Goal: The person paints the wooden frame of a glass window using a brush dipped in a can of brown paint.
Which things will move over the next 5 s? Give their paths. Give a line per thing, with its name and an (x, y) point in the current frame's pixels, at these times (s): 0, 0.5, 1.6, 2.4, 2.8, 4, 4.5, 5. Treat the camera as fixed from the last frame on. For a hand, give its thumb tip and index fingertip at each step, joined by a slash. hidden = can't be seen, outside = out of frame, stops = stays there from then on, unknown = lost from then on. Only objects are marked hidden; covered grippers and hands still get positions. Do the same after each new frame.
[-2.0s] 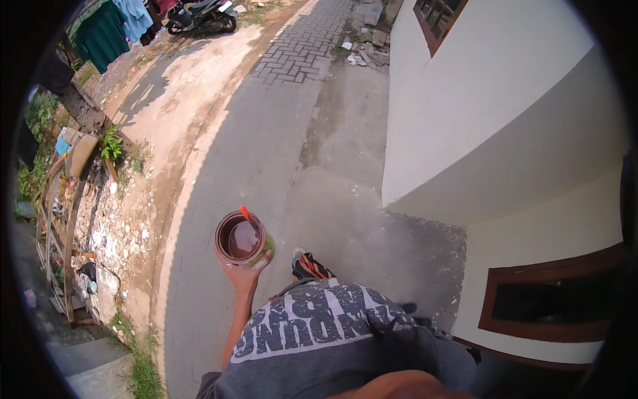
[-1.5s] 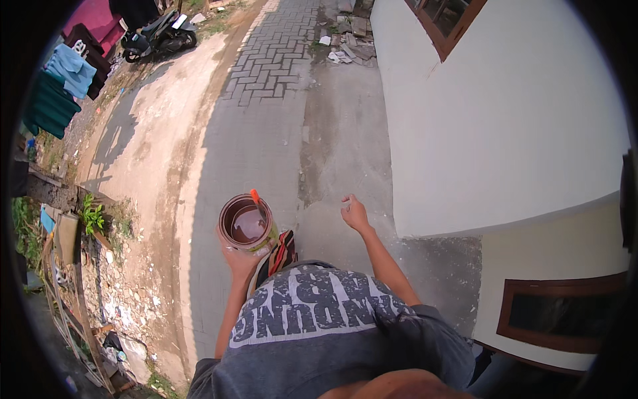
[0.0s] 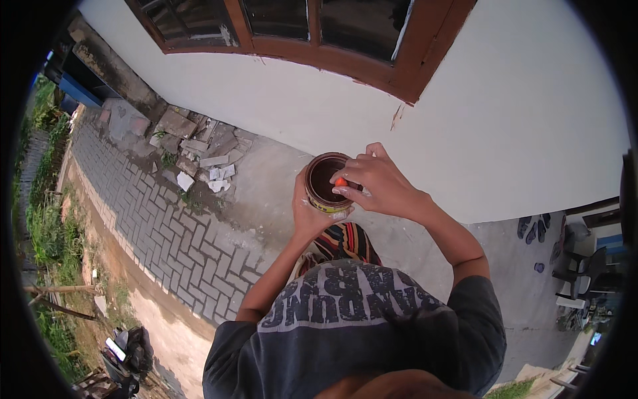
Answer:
yellow-green can of brown paint: (331, 184) (360, 121) (378, 107) (393, 109) (396, 107) (403, 102) (404, 98) (409, 100)
paintbrush with orange-tipped handle: (339, 184) (387, 101) (405, 75) (424, 72) (437, 66) (454, 51) (457, 64) (457, 61)
left hand: (353, 206)/(318, 165) (380, 148)/(344, 105) (387, 135)/(365, 89) (400, 140)/(380, 88) (406, 137)/(383, 87) (410, 128)/(388, 81) (418, 127)/(394, 78) (417, 131)/(398, 78)
right hand: (344, 191)/(338, 182) (398, 90)/(393, 91) (417, 69)/(415, 70) (434, 49)/(433, 58) (440, 63)/(442, 58) (449, 38)/(450, 43) (467, 53)/(467, 59) (464, 34)/(467, 46)

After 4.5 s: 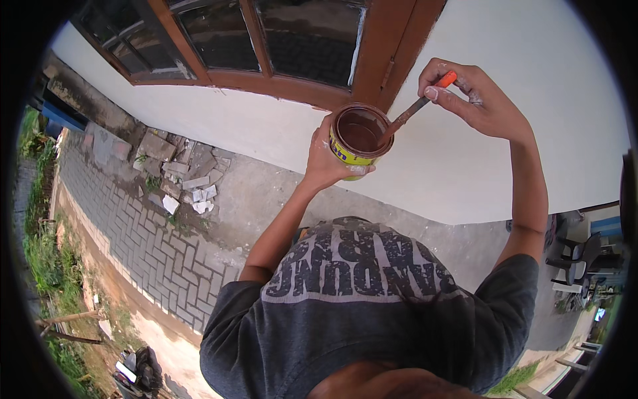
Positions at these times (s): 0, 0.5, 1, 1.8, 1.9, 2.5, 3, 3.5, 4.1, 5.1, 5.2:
yellow-green can of brown paint: (361, 137) (366, 137) (365, 134) (344, 86) (342, 91) (346, 96) (347, 99) stops
paintbrush with orange-tipped handle: (415, 107) (420, 93) (422, 90) hidden hidden hidden hidden hidden hidden hidden hidden
left hand: (376, 169)/(349, 113) (376, 172)/(354, 112) (377, 162)/(357, 107) (353, 118)/(338, 61) (350, 121)/(335, 66) (350, 123)/(339, 72) (350, 128)/(341, 77) stops
right hand: (428, 92)/(429, 96) (428, 57)/(433, 70) (444, 85)/(439, 79) unknown

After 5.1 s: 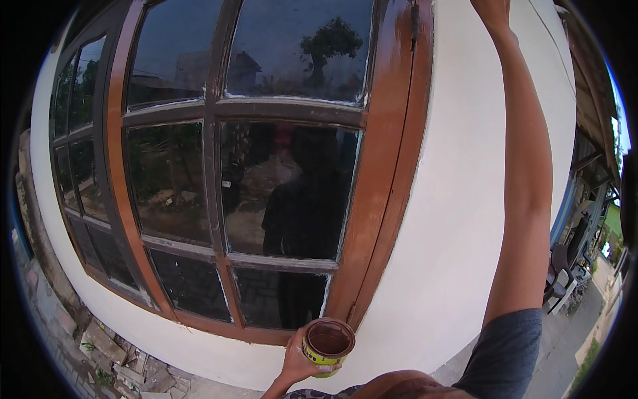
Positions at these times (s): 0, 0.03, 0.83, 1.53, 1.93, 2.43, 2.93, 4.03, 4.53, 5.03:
yellow-green can of brown paint: (328, 344) (328, 345) (327, 348) (328, 352) (327, 353) (327, 354) hidden (327, 358) stops
paintbrush with orange-tipped handle: hidden hidden hidden (462, 30) (463, 44) (462, 69) (460, 97) (460, 140) (456, 60) (484, 58)
right hand: outside outside outside (481, 18)/(476, 23) (487, 22)/(482, 36) outside (476, 86)/(472, 90) (472, 126)/(470, 129) (462, 74)/(461, 62) (489, 66)/(485, 55)

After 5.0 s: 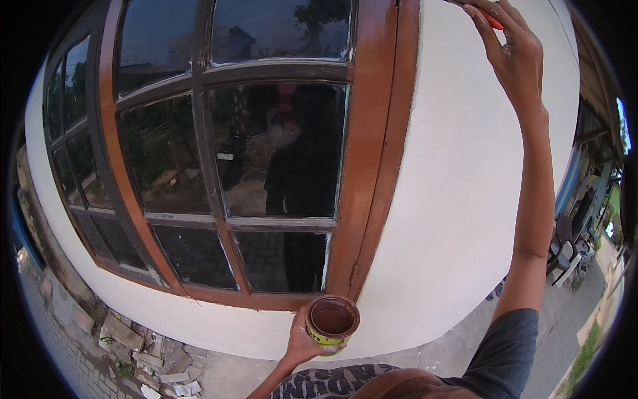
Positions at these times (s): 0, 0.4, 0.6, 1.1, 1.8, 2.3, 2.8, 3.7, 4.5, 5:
yellow-green can of brown paint: (332, 321) (332, 322) (332, 322) (332, 324) (332, 325) (333, 326) (333, 326) (333, 328) (333, 331) (335, 334)
paintbrush with orange-tipped handle: (469, 8) (443, 35) (455, 44) (452, 73) (461, 44) (475, 28) (438, 115) (445, 144) (416, 209) (410, 229)
right hand: (474, 15)/(470, 5) (451, 41)/(451, 33) (462, 48)/(464, 41) (462, 64)/(463, 60) (473, 39)/(475, 38) (472, 13)/(471, 21) (446, 113)/(450, 118) (457, 148)/(459, 154) (429, 212)/(427, 215) (420, 228)/(422, 230)

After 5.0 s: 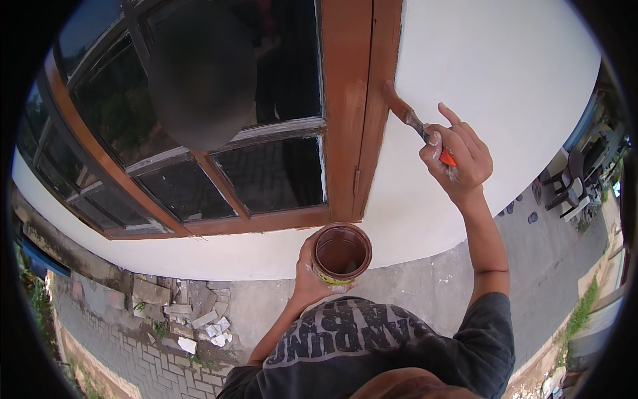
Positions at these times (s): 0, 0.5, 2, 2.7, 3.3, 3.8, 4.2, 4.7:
yellow-green can of brown paint: (341, 254) (343, 255) (340, 256) (332, 263) (325, 268) (326, 268) (327, 264) (327, 261)
paintbrush with orange-tipped handle: (420, 128) (412, 155) (399, 193) (371, 231) (380, 213) (381, 215) (379, 206) (383, 201)
left hand: (357, 284)/(327, 232) (359, 285)/(331, 232) (359, 288)/(328, 234) (351, 293)/(321, 249) (345, 296)/(315, 255) (345, 296)/(314, 253) (347, 293)/(315, 249) (348, 289)/(315, 245)
right hand: (433, 127)/(435, 130) (425, 155)/(425, 158) (410, 193)/(408, 198) (374, 228)/(377, 229) (382, 212)/(385, 211) (382, 211)/(387, 213) (382, 200)/(387, 203) (386, 196)/(390, 199)

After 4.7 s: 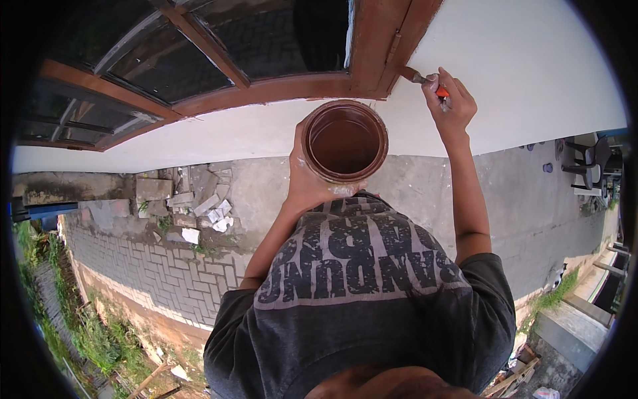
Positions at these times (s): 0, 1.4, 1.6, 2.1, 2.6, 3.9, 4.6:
yellow-green can of brown paint: (345, 143) (346, 138) (346, 139) (341, 138) (342, 137) (341, 141) (325, 145)
paintbrush with orange-tipped handle: (424, 82) (457, 68) (425, 74) (483, 41) (438, 78) (412, 97) (400, 112)
left hand: (367, 184)/(331, 121) (369, 181)/(329, 114) (370, 183)/(331, 111) (366, 181)/(325, 110) (364, 181)/(326, 111) (361, 185)/(328, 119) (345, 188)/(313, 121)
right hand: (428, 76)/(433, 81) (470, 65)/(472, 73) (429, 68)/(437, 71) (475, 58)/(485, 45) (441, 92)/(439, 77) (410, 118)/(409, 106) (400, 126)/(397, 116)

